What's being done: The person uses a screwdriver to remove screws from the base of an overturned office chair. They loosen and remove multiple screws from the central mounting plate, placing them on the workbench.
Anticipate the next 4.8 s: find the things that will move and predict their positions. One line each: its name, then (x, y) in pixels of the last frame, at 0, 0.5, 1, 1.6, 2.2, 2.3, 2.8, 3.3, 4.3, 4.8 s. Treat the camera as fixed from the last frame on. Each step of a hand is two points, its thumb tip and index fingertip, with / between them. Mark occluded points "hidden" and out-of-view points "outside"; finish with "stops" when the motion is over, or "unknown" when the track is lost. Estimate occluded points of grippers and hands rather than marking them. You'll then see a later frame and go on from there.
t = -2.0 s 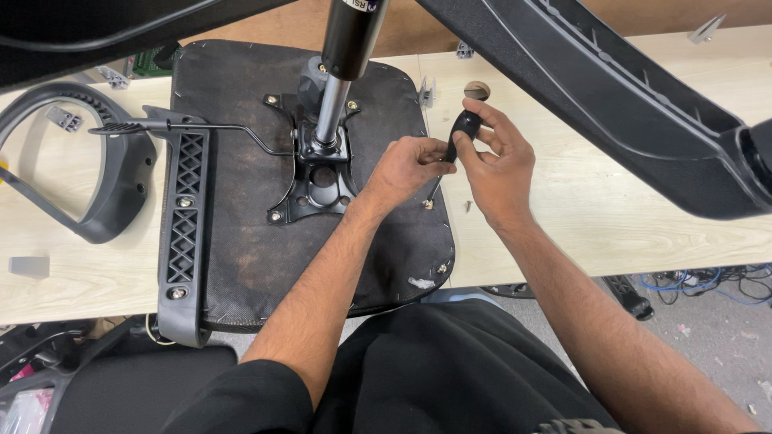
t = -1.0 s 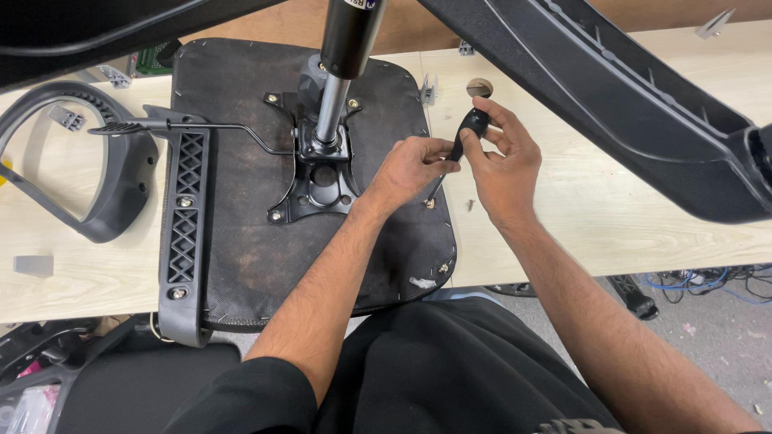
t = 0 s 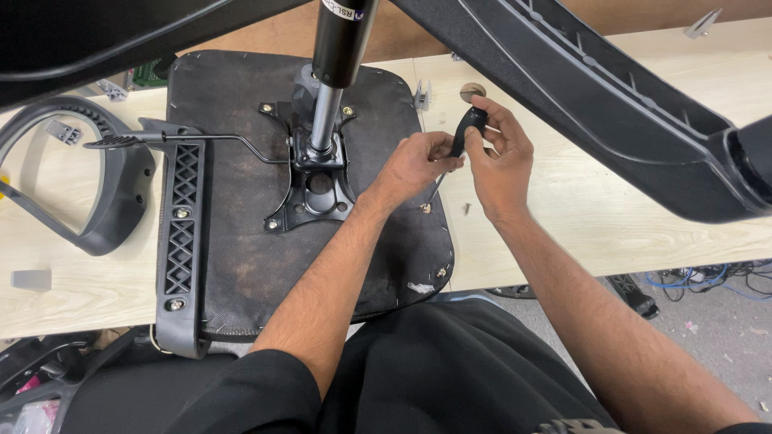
left hand: (461, 164)/(455, 155) (460, 160)/(457, 142) (457, 167)/(453, 151) (467, 172)/(446, 157) (432, 209)/(424, 203) (431, 208)/(426, 203) (431, 207)/(427, 203) (446, 181)/(441, 168) (435, 192)/(434, 188) (435, 193)/(433, 186)

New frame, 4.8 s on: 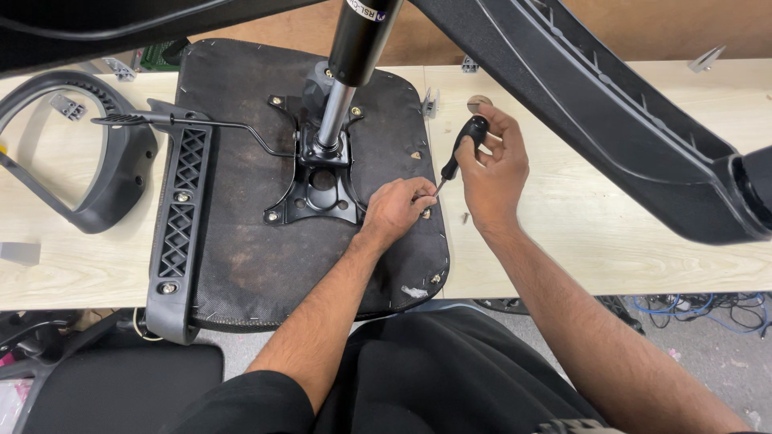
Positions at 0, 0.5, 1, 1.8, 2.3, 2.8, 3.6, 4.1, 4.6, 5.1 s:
left hand: (433, 201)/(432, 194) (433, 204)/(432, 197) (459, 171)/(456, 151) (460, 169)/(452, 150) (460, 171)/(455, 148) (462, 173)/(447, 150) (463, 179)/(449, 164) (464, 179)/(445, 162) (457, 175)/(446, 151) (454, 174)/(446, 156)
right hand: (465, 142)/(480, 110) (456, 138)/(471, 116) (467, 135)/(473, 107) (458, 134)/(468, 101) (466, 140)/(472, 110) (453, 144)/(461, 118) (460, 153)/(469, 119) (453, 143)/(462, 111) (447, 144)/(451, 123) (453, 143)/(459, 115)

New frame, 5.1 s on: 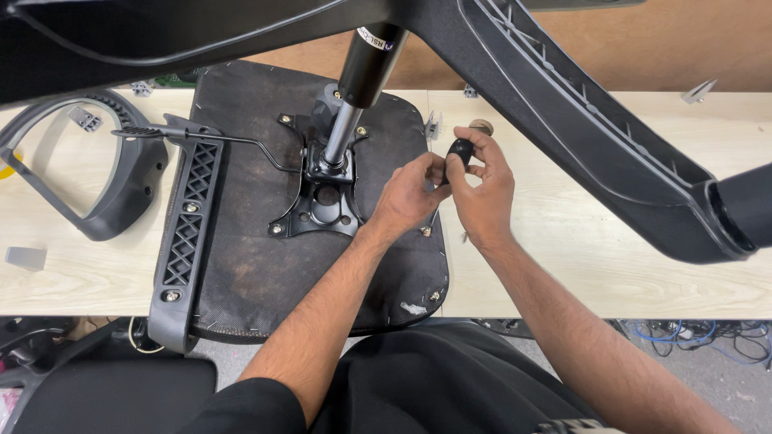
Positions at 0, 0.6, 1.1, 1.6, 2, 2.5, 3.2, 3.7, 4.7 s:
left hand: (453, 189)/(445, 172) (447, 191)/(442, 175) (451, 184)/(448, 170) (448, 189)/(446, 174) (449, 192)/(444, 178) (451, 196)/(441, 179) (453, 208)/(444, 186) (426, 228)/(426, 223) (429, 228)/(425, 224)
right hand: (451, 159)/(458, 134) (439, 177)/(459, 148) (457, 173)/(474, 129) (458, 174)/(471, 131) (457, 178)/(467, 136) (452, 170)/(463, 140) (452, 163)/(461, 141) (462, 160)/(475, 140) (459, 158)/(465, 127)

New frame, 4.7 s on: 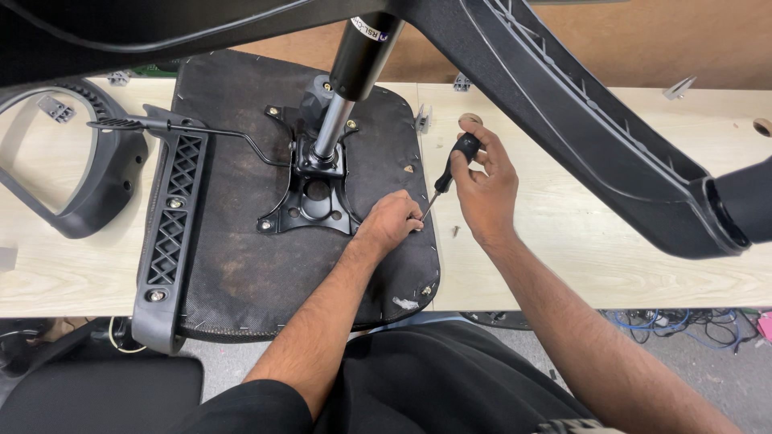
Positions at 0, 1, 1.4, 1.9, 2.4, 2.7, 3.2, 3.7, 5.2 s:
left hand: (422, 226)/(419, 221) (449, 192)/(437, 175) (448, 187)/(443, 171) (450, 192)/(441, 176) (453, 185)/(452, 172) (451, 197)/(435, 179) (452, 195)/(439, 172) (457, 194)/(449, 154) (452, 200)/(442, 178)
right hand: (455, 156)/(462, 125) (440, 158)/(446, 133) (453, 154)/(456, 128) (460, 161)/(464, 131) (459, 159)/(466, 126) (451, 159)/(458, 135) (449, 162)/(456, 136) (454, 158)/(463, 133) (452, 164)/(460, 133)

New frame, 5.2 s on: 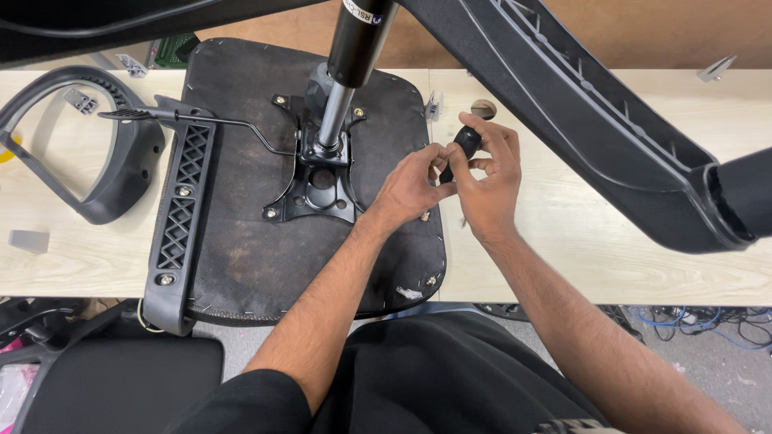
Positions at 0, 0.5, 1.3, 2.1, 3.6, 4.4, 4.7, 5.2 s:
left hand: (457, 190)/(447, 168) (447, 195)/(436, 171) (443, 204)/(431, 199) (427, 217)/(427, 207) (429, 211)/(430, 208) (430, 210)/(429, 207) (431, 209)/(430, 206) (442, 189)/(440, 160)

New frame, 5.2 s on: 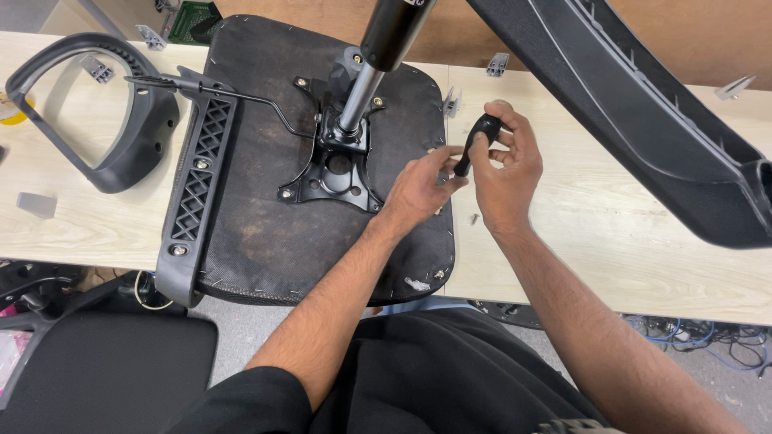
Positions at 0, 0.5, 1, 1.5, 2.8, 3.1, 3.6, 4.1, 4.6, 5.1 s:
black-handled screwdriver: (469, 152) (471, 152) (471, 150) (469, 153) (484, 150) stops
left hand: (463, 183)/(463, 154) (475, 174)/(465, 150) (476, 168)/(465, 138) (475, 163)/(467, 135) (484, 166)/(487, 156) (484, 168)/(487, 160) (480, 171)/(486, 149) (485, 177)/(474, 151) stops
right hand: (478, 139)/(488, 109) (476, 138)/(484, 112) (474, 137)/(482, 114) (467, 142)/(489, 114) (487, 136)/(506, 113) (487, 136)/(508, 117) (489, 140)/(504, 119) (484, 141)/(494, 118) stops

